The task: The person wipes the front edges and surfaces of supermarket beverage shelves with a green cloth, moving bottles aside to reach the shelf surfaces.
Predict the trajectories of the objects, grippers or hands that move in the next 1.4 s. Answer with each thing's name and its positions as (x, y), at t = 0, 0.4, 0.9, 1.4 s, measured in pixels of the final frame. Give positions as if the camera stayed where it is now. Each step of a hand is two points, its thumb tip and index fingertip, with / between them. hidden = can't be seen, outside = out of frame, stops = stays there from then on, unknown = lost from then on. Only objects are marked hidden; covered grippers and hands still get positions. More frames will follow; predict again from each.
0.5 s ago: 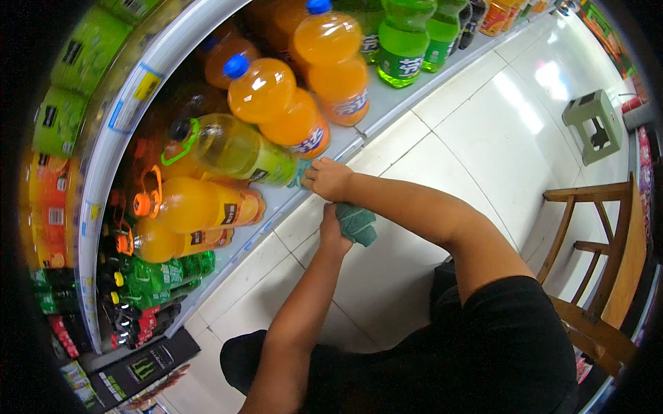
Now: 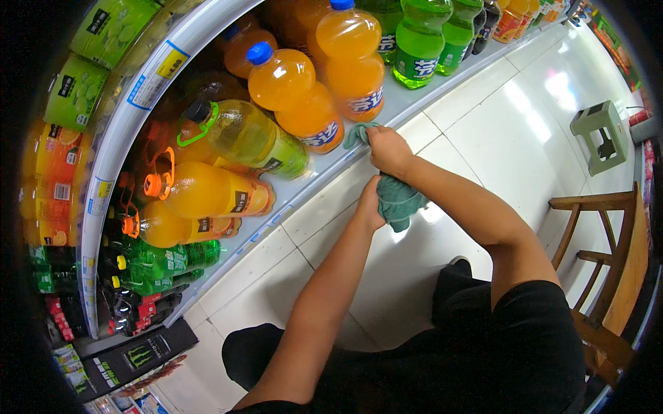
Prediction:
green wiping cloth: (359, 136) (356, 136) (321, 167) (315, 170)
bunched green striped cloth: (399, 201) (398, 201) (376, 227) (378, 226)
left hand: (381, 173)/(399, 173) (381, 174)/(399, 173) (355, 199)/(375, 193) (354, 204)/(371, 198)
right hand: (374, 147)/(370, 139) (370, 155)/(361, 144) (329, 183)/(323, 176) (329, 187)/(323, 181)

